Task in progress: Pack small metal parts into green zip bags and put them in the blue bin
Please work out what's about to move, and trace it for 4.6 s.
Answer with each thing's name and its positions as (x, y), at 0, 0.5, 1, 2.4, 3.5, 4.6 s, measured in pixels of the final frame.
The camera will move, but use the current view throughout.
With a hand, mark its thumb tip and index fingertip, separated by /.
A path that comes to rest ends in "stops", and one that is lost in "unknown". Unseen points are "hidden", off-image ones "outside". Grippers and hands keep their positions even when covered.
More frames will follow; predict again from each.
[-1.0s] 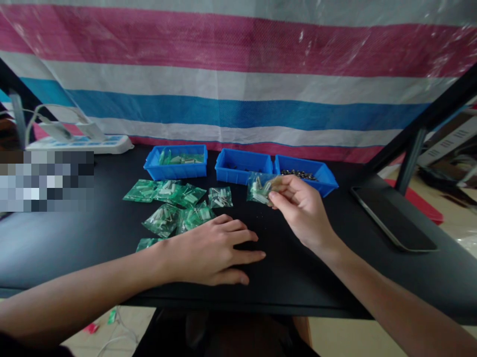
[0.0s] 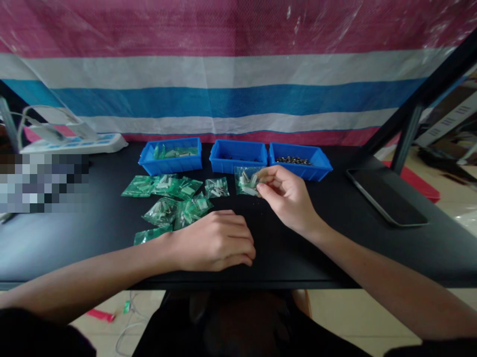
green zip bag of parts: (248, 180) (252, 177) (250, 174) (232, 186) (236, 194) (236, 200)
left hand: (254, 261)/(252, 261) (330, 327)/(349, 343) (178, 266)/(196, 219) (230, 182)/(227, 191) (229, 191)/(227, 178) (230, 191)/(233, 190)
right hand: (258, 185)/(256, 180) (260, 181)/(259, 176) (256, 178)/(256, 174) (253, 193)/(243, 194) (248, 187)/(247, 180) (250, 191)/(250, 190)

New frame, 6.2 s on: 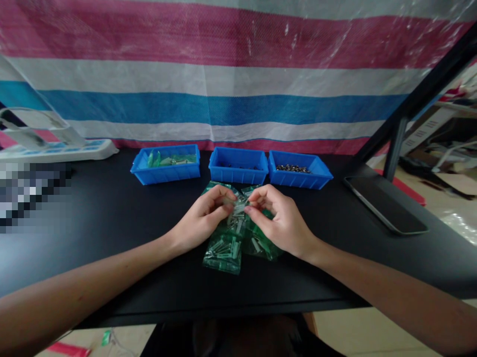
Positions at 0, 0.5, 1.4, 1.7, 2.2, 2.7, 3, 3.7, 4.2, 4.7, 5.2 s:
green zip bag of parts: (239, 209) (237, 221) (235, 225) (234, 224) (230, 218) (236, 219) (236, 221) (237, 221) (238, 221) (237, 221) (234, 220)
left hand: (237, 204)/(237, 204) (241, 209)/(239, 214) (239, 209)/(240, 214) (239, 210)/(239, 215) (234, 201)/(235, 208) (237, 207)/(237, 212) (238, 207)/(237, 212) (239, 210)/(239, 215) (237, 211)/(240, 213) (237, 210)/(239, 213) (242, 205)/(242, 196)
right hand: (246, 209)/(249, 205) (244, 214)/(246, 211) (242, 216)/(242, 216) (242, 215)/(243, 219) (240, 220)/(241, 225) (242, 213)/(242, 208) (244, 211)/(245, 215) (246, 215)/(247, 215) (245, 213)/(247, 212) (245, 213)/(246, 213) (243, 221)/(241, 212)

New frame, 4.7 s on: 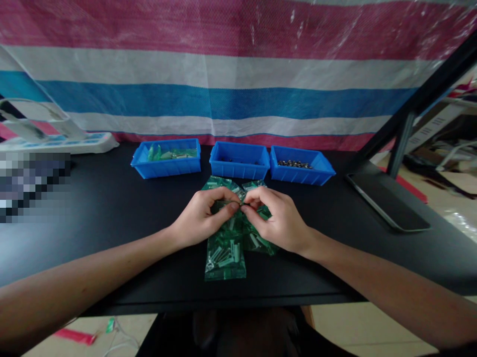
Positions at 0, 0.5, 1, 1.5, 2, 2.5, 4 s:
left hand: (238, 204)/(240, 207) (243, 199)/(242, 190) (245, 202)/(244, 190) (247, 205)/(244, 196) (246, 201)/(241, 196) (245, 200)/(242, 194) (248, 210)/(248, 209)
right hand: (246, 207)/(247, 207) (244, 215)/(242, 206) (244, 212)/(240, 206) (246, 215)/(248, 218) (245, 212)/(246, 213) (246, 205)/(244, 205) (247, 210)/(242, 212)

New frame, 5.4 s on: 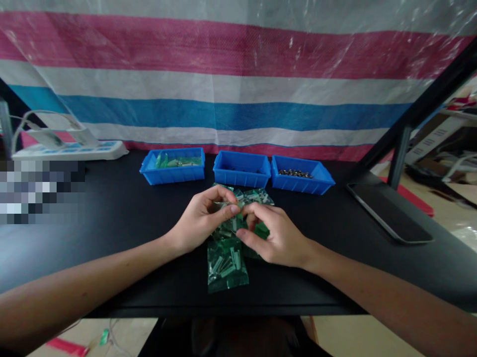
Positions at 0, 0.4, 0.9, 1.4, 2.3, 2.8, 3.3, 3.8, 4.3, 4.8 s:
green zip bag of parts: (233, 218) (245, 211) (244, 211) (240, 212) (248, 202) (239, 210) (175, 143) (182, 161) (174, 160) (174, 160)
left hand: (242, 208)/(237, 207) (246, 223)/(243, 223) (239, 200)/(246, 191) (238, 202)/(239, 190) (235, 210)/(240, 209) (235, 207)/(227, 226) (170, 143)/(168, 143) (196, 169)/(193, 163) (231, 211)/(237, 195) (224, 203)/(236, 189)
right hand: (239, 231)/(243, 225) (257, 208)/(251, 212) (257, 208)/(254, 212) (252, 223)/(247, 219) (253, 205)/(248, 204) (254, 215)/(237, 216) (250, 219)/(240, 217) (245, 222)/(238, 220) (241, 229)/(234, 216) (242, 231)/(236, 221)

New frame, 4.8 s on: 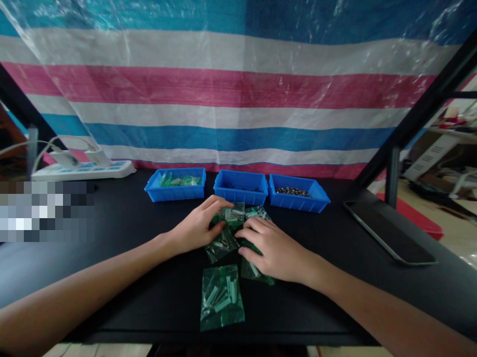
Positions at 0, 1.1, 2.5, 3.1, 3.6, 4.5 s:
green zip bag of parts: (256, 213) (256, 216) (243, 229) (240, 227) (240, 227) (242, 223)
green zip bag of parts: (219, 215) (216, 212) (211, 206) stops
left hand: (223, 221)/(235, 207) (228, 220)/(235, 212) (231, 226)/(234, 228) (232, 219)/(229, 225) (235, 228)/(236, 205) (233, 225)/(233, 215)
right hand: (240, 250)/(235, 239) (265, 218)/(262, 218) (254, 229)/(248, 234) (251, 226)/(247, 232) (251, 227)/(245, 231) (252, 224)/(254, 217)

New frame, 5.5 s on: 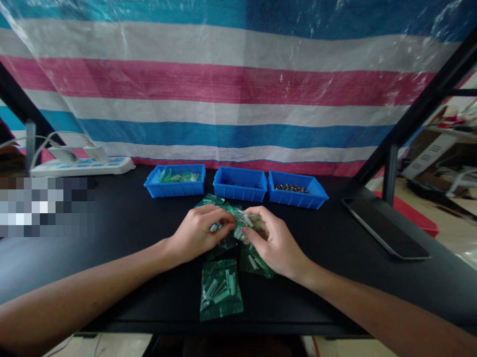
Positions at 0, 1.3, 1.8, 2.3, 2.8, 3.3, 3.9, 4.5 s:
green zip bag of parts: (244, 224) (252, 215) (251, 214) (249, 220) (248, 222) (246, 224) (249, 222) (249, 221)
left hand: (233, 224)/(233, 225) (231, 226)/(231, 227) (233, 225)/(243, 214) (233, 227)/(238, 221) (233, 228)/(236, 226) (231, 228)/(232, 228) (232, 227)/(236, 225) (232, 228)/(237, 224)
right hand: (243, 228)/(241, 219) (248, 215)/(248, 207) (248, 215)/(248, 205) (246, 221)/(242, 211) (244, 224)/(239, 212) (243, 227)/(236, 215) (245, 223)/(241, 215) (245, 223)/(240, 214)

